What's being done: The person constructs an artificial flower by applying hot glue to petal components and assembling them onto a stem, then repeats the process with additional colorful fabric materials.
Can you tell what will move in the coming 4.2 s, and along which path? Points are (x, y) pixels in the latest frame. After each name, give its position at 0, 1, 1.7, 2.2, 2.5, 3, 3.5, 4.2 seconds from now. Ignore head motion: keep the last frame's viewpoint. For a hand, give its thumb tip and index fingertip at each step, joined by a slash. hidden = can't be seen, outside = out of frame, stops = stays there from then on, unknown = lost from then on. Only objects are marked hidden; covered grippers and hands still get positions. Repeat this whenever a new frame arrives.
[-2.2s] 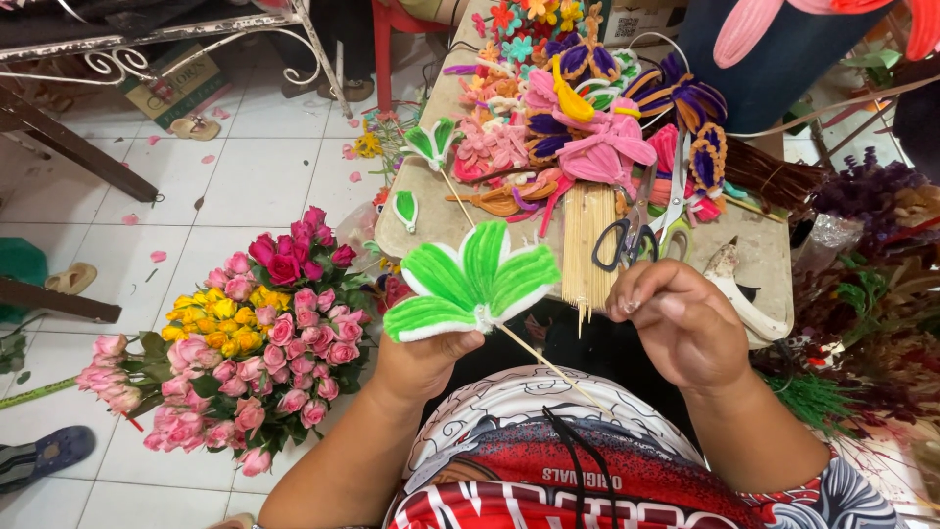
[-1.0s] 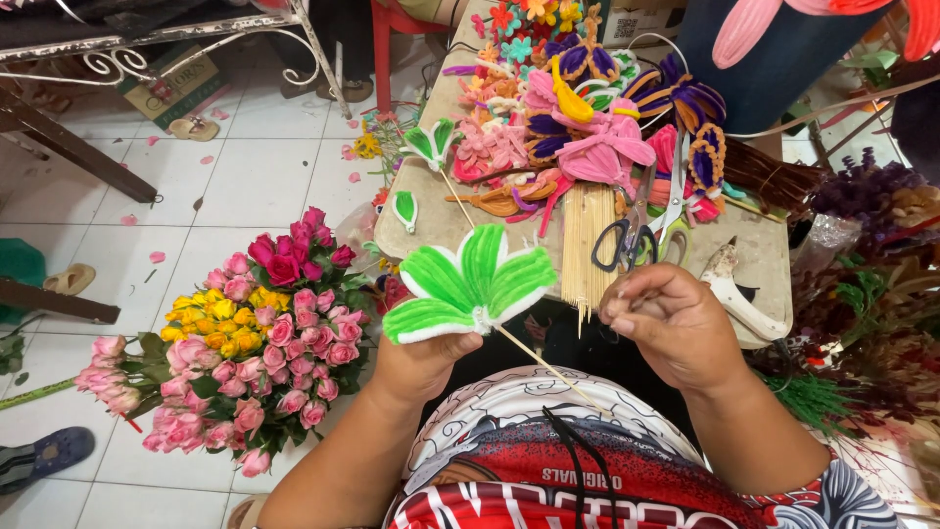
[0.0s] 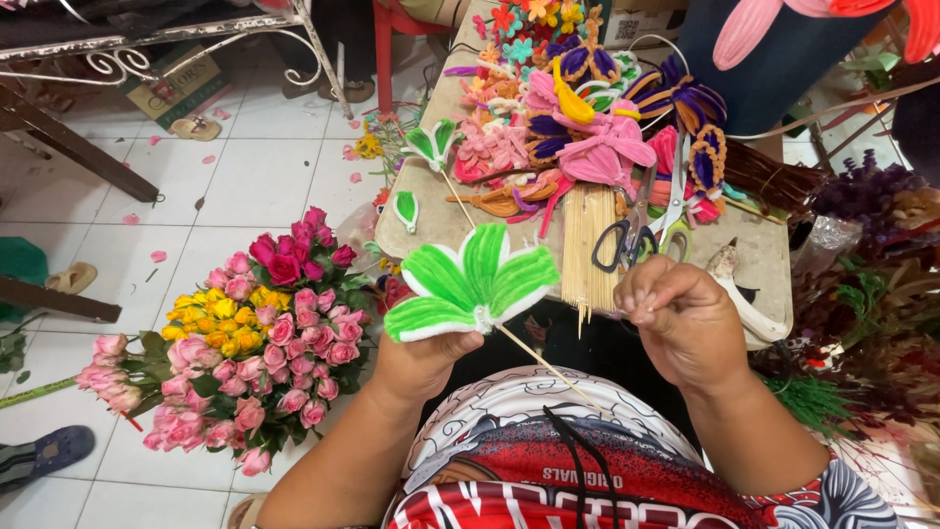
right hand: (629, 313)/(650, 307) (636, 316)/(644, 306) (629, 314)/(642, 306) (664, 306)/(668, 317) (706, 281)/(677, 331) (681, 335)/(680, 325) (649, 323)/(650, 302) (668, 318)/(653, 299)

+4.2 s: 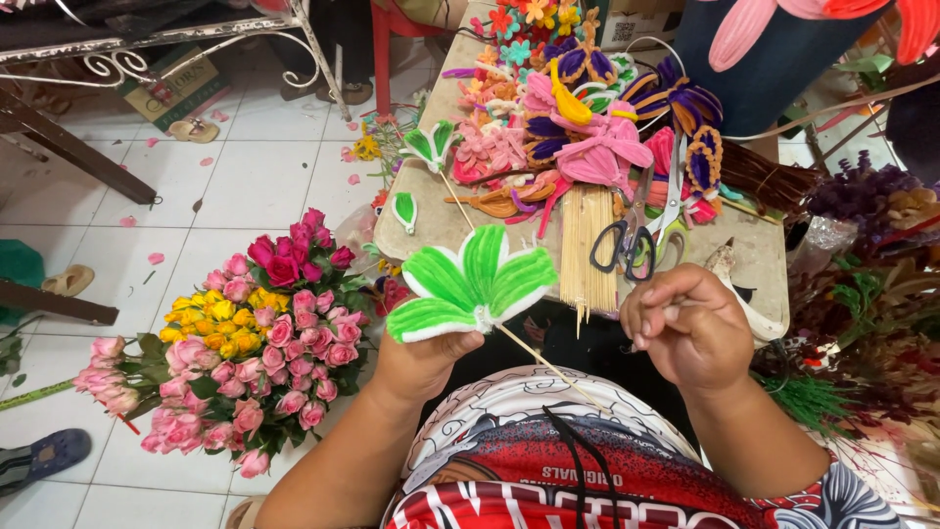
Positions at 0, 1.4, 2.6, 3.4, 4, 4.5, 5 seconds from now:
green and white pipe-cleaner flower on a skewer: (476, 295) (477, 298) (515, 298) (623, 382) (632, 384) (593, 352) (550, 352)
left hand: (487, 332)/(466, 331) (491, 333)/(467, 338) (521, 335)/(500, 319) (593, 390)/(592, 370) (595, 395)/(600, 374) (584, 376)/(578, 335) (551, 368)/(543, 333)
right hand: (664, 318)/(650, 300) (641, 299)/(649, 260) (609, 333)/(610, 283) (633, 388)/(647, 356) (661, 391)/(666, 353) (639, 359)/(638, 327) (752, 273)/(765, 252)

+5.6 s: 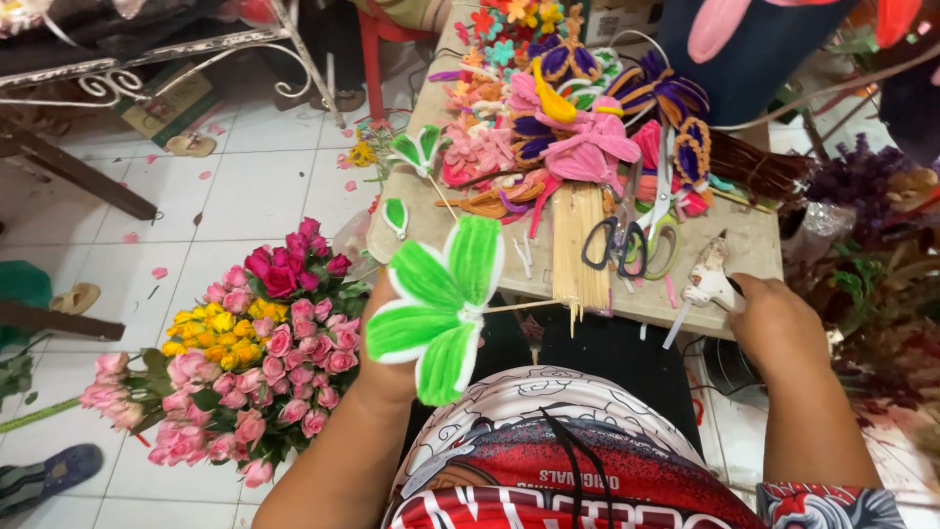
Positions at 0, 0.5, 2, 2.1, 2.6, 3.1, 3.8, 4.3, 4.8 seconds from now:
green and white pipe-cleaner flower on a skewer: (448, 312) (483, 322) (531, 320) (531, 320) (530, 321) (529, 321) (532, 320) (534, 328) (538, 332)
white hot glue gun: (712, 282) (774, 271) (673, 409) (672, 409) (671, 411) (656, 411) (641, 416) (649, 441) (639, 453)
left hand: (472, 327)/(457, 284) (483, 344)/(473, 302) (528, 365)/(519, 300) (528, 365)/(522, 301) (530, 363)/(523, 302) (528, 369)/(518, 311) (533, 360)/(520, 310) (533, 371)/(528, 325) (536, 376)/(533, 324)
right hand: (740, 315)/(736, 275) (750, 288)/(781, 263) (653, 414)/(667, 363) (653, 413)/(668, 364) (649, 416)/(670, 367) (638, 419)/(654, 374) (627, 430)/(634, 379) (649, 464)/(639, 405) (640, 468)/(640, 411)

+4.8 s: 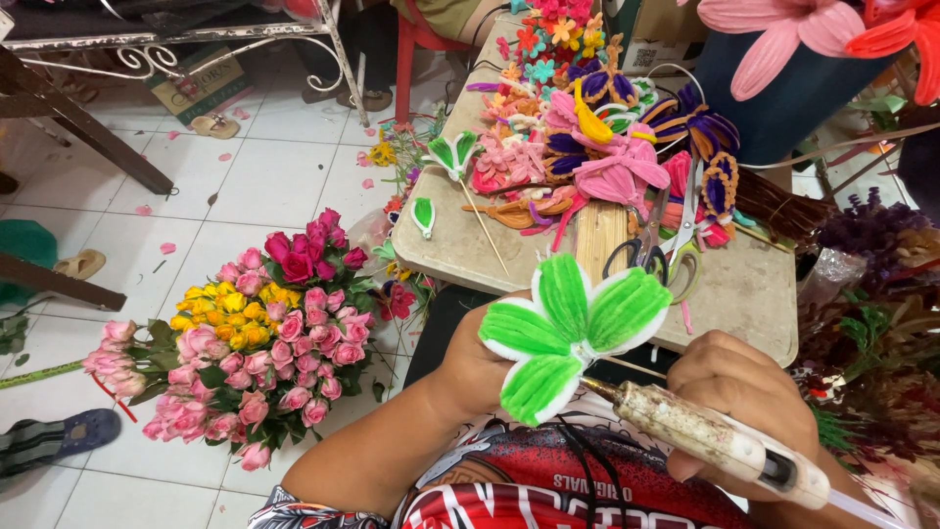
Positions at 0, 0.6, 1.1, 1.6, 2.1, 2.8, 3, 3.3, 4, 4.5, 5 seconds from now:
green and white pipe-cleaner flower on a skewer: (568, 335) (567, 338) (563, 340) (560, 336) (558, 331) (569, 333) (570, 334) (532, 310) (371, 275) (359, 297) (383, 304)
white hot glue gun: (708, 436) (704, 432) (703, 425) (707, 420) (711, 421) (712, 425) (721, 431) (877, 391) (738, 297) (763, 330) (763, 330)
left hand: (564, 377)/(564, 327) (561, 380)/(559, 327) (558, 381)/(554, 330) (558, 380)/(553, 326) (559, 374)/(552, 322) (563, 370)/(561, 313) (563, 372)/(562, 318) (537, 350)/(533, 307) (404, 305)/(380, 286) (389, 335)/(368, 309) (404, 337)/(385, 318)
right hand: (673, 470)/(670, 418) (667, 462)/(669, 414) (668, 456)/(674, 409) (669, 449)/(678, 405) (676, 452)/(670, 394) (675, 455)/(669, 391) (683, 462)/(676, 397) (836, 438)/(786, 378) (745, 340)/(764, 295) (503, 233)/(484, 197) (447, 248)/(457, 236)

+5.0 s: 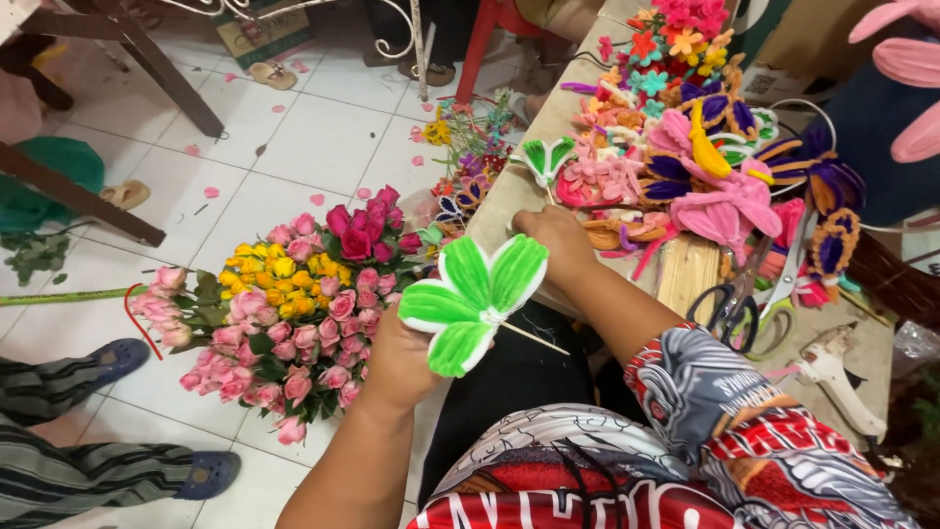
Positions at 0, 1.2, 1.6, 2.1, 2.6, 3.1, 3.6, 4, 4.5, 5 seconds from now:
green and white pipe-cleaner flower on a skewer: (476, 304) (730, 415) (745, 438) (761, 458) (753, 454) (766, 470) (785, 496) (783, 511) (785, 517) (784, 500)
left hand: (493, 341)/(478, 319) (728, 464)/(714, 396) (735, 475)/(726, 433) (751, 509)/(743, 455) (755, 512)/(745, 461) (767, 516)/(753, 474) outside/(780, 498) outside/(789, 499) outside/(794, 508) outside/(753, 504)
right hand: (512, 245)/(522, 234) (793, 450)/(809, 419) (777, 473)/(799, 450) (777, 466)/(802, 455) (771, 475)/(800, 454) (806, 482)/(825, 453) (816, 491)/(821, 479) (804, 496)/(822, 494) (799, 489)/(828, 486) (803, 523)/(816, 494)

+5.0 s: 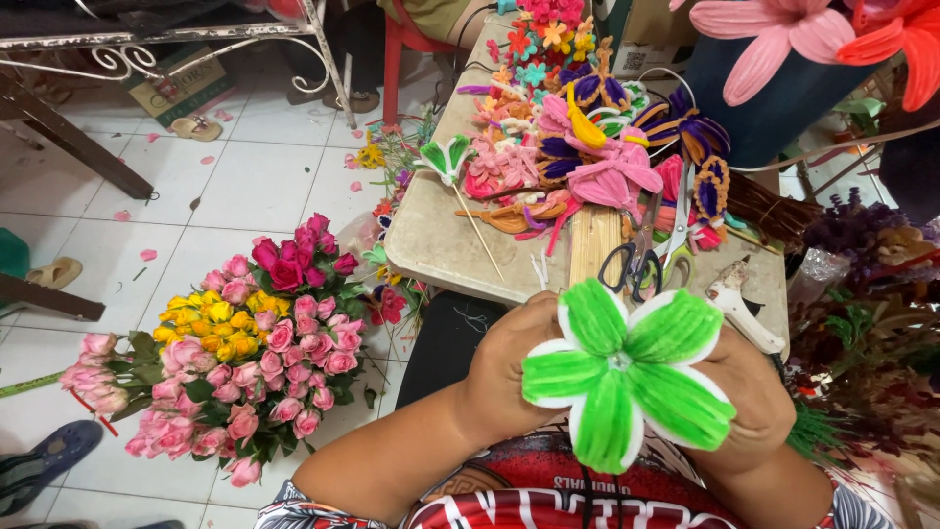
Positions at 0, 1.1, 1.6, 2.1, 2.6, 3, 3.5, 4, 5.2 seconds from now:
green and white pipe-cleaner flower on a skewer: (620, 364) (638, 411) (627, 391) (630, 396) (638, 396) (639, 399) (644, 403) (642, 406) (593, 340)
single green and white pipe-cleaner petal: (684, 404) (697, 447) (691, 427) (693, 443) (704, 434) (708, 437) (716, 439) (709, 439) (633, 384)
left hand: (591, 387)/(590, 370) (610, 387)/(617, 369) (603, 391)/(607, 361) (606, 393)/(608, 371) (613, 386)/(615, 364) (618, 392)/(616, 368) (618, 389)/(613, 372) (616, 390)/(613, 371) (591, 356)/(570, 321)
right hand: (647, 386)/(657, 362) (690, 402)/(663, 382) (656, 399)/(654, 363) (663, 407)/(665, 383) (662, 395)/(666, 376) (685, 417)/(674, 390) (701, 420)/(700, 386) (691, 416)/(678, 406) (661, 350)/(667, 322)

